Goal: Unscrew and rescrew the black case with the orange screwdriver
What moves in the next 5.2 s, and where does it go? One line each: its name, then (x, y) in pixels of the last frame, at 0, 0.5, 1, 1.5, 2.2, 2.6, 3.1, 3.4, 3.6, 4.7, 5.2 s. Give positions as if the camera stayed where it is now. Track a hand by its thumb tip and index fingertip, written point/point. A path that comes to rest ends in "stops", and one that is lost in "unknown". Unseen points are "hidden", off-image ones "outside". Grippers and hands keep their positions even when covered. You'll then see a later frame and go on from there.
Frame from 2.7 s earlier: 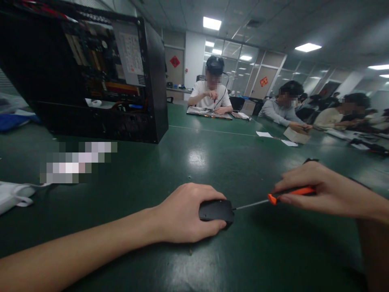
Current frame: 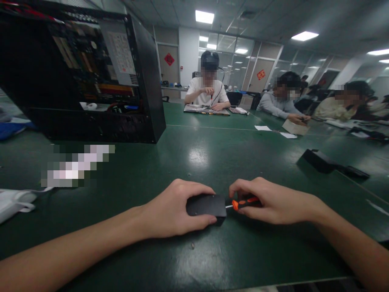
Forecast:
orange and black screwdriver: (237, 204) (240, 202) (235, 202) (230, 203) (229, 203) (236, 200) (242, 199) (246, 198) (247, 198) (232, 177) (232, 179)
flat black case lid: (206, 205) (206, 211) (205, 211) (205, 211) (206, 210) (205, 210) (208, 210) (208, 209) (208, 209) (192, 187) (191, 187)
left hand: (214, 223)/(217, 200) (215, 230)/(221, 206) (211, 233)/(219, 206) (206, 233)/(216, 205) (204, 230)/(212, 202) (203, 231)/(211, 202) (206, 232)/(214, 202) (207, 232)/(213, 202) (207, 229)/(213, 201) (193, 179)/(192, 181) (195, 188)/(195, 185)
right hand: (243, 212)/(233, 203) (244, 212)/(223, 204) (240, 210)/(219, 203) (233, 212)/(213, 205) (232, 211)/(210, 200) (237, 208)/(217, 202) (240, 209)/(223, 204) (242, 205)/(232, 207) (243, 206)/(233, 206) (236, 184)/(226, 177) (235, 184)/(227, 179)

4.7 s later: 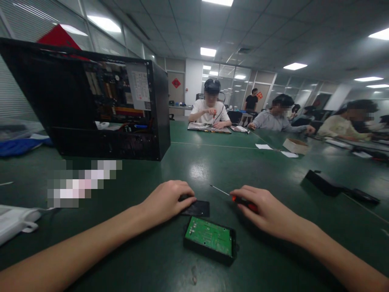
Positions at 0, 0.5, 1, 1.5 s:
orange and black screwdriver: (236, 199) (236, 201) (233, 204) (236, 211)
black case with green circuit board: (210, 239) (210, 239) (213, 271) (215, 249)
left hand: (196, 199)/(196, 201) (199, 210)/(199, 206) outside/(229, 241) (205, 270)/(221, 238)
right hand: (240, 207)/(230, 199) (239, 207)/(231, 200) (238, 213)/(229, 206) (232, 229)/(223, 213)

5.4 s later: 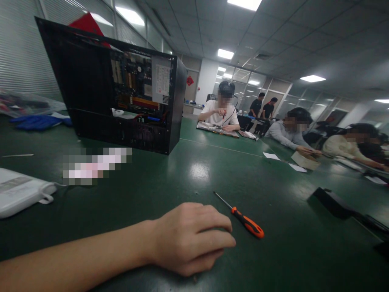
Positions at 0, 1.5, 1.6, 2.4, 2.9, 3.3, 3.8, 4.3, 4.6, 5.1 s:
black plastic case: (331, 203) (331, 203) (331, 203) (331, 203) (331, 203) (331, 203) (326, 202) (251, 204) (218, 224) (222, 227)
left hand: (222, 252)/(234, 245) (220, 252)/(235, 249) (220, 252)/(235, 249) (219, 258)/(237, 254) (224, 278)/(236, 254) (222, 275)/(236, 254) (221, 273)/(236, 252) (213, 230)/(222, 188) (216, 241)/(224, 212) (218, 236)/(225, 216)

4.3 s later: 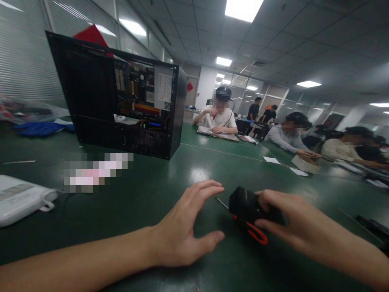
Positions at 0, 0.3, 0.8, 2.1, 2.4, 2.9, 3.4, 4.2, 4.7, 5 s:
orange and black screwdriver: (243, 223) (243, 223) (243, 218) (275, 204) (266, 203) (263, 201) (263, 202) (266, 216) (259, 220) (257, 219)
black plastic case: (255, 208) (221, 230) (224, 233) (226, 234) (227, 234) (226, 234) (227, 233) (225, 233) stops
left hand: (217, 236)/(225, 193) (220, 247)/(227, 218) (222, 243)/(228, 222) (235, 244)/(241, 225) (233, 244)/(238, 217) (231, 244)/(234, 213) (232, 244)/(234, 218) (226, 249)/(233, 224) (225, 248)/(232, 228) (224, 247)/(232, 230)
right hand: (261, 219)/(266, 217) (229, 252)/(231, 243) (254, 243)/(245, 217) (290, 192)/(282, 185) (262, 195)/(250, 189) (256, 197)/(245, 197) (261, 202)/(245, 203) (265, 219)/(255, 220) (259, 223)/(251, 224) (255, 218)/(249, 216)

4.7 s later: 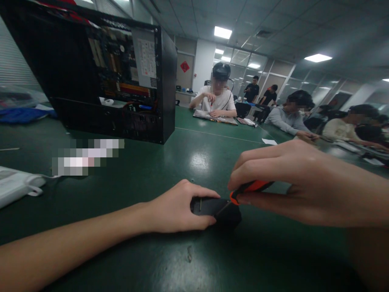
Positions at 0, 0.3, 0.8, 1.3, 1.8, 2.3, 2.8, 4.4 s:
orange and black screwdriver: (236, 196) (236, 194) (236, 187) (232, 199) (225, 203) (227, 195) (226, 196) (231, 185)
right hand: (245, 200)/(236, 201) (241, 195)/(236, 194) (228, 176)/(230, 170) (242, 190)/(225, 204) (233, 194)/(216, 214) (235, 188)/(218, 206) (226, 192)/(210, 202) (215, 171)/(234, 173)

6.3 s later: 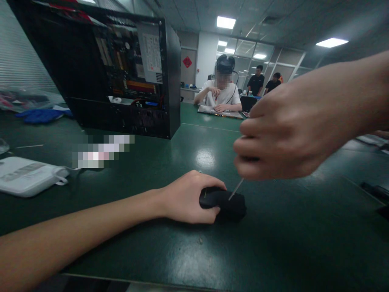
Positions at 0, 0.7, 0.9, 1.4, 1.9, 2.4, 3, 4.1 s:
orange and black screwdriver: (242, 180) (277, 187) (278, 195) (276, 191) (269, 193) (269, 194) (263, 194) (256, 201)
black plastic case: (222, 204) (225, 216) (225, 217) (224, 216) (223, 216) (223, 218) (224, 217) (225, 226)
left hand: (215, 214)/(225, 201) (231, 238)/(238, 209) (230, 238)/(240, 210) (227, 235)/(238, 209) (227, 236)/(234, 209) (229, 238)/(238, 208) (229, 237)/(237, 209) (232, 253)/(237, 220)
right hand: (269, 163)/(270, 162) (270, 190)/(285, 187) (272, 197)/(286, 195) (264, 192)/(279, 191) (258, 199)/(274, 193) (259, 195)/(277, 194) (255, 199)/(267, 197) (250, 216)/(258, 205)

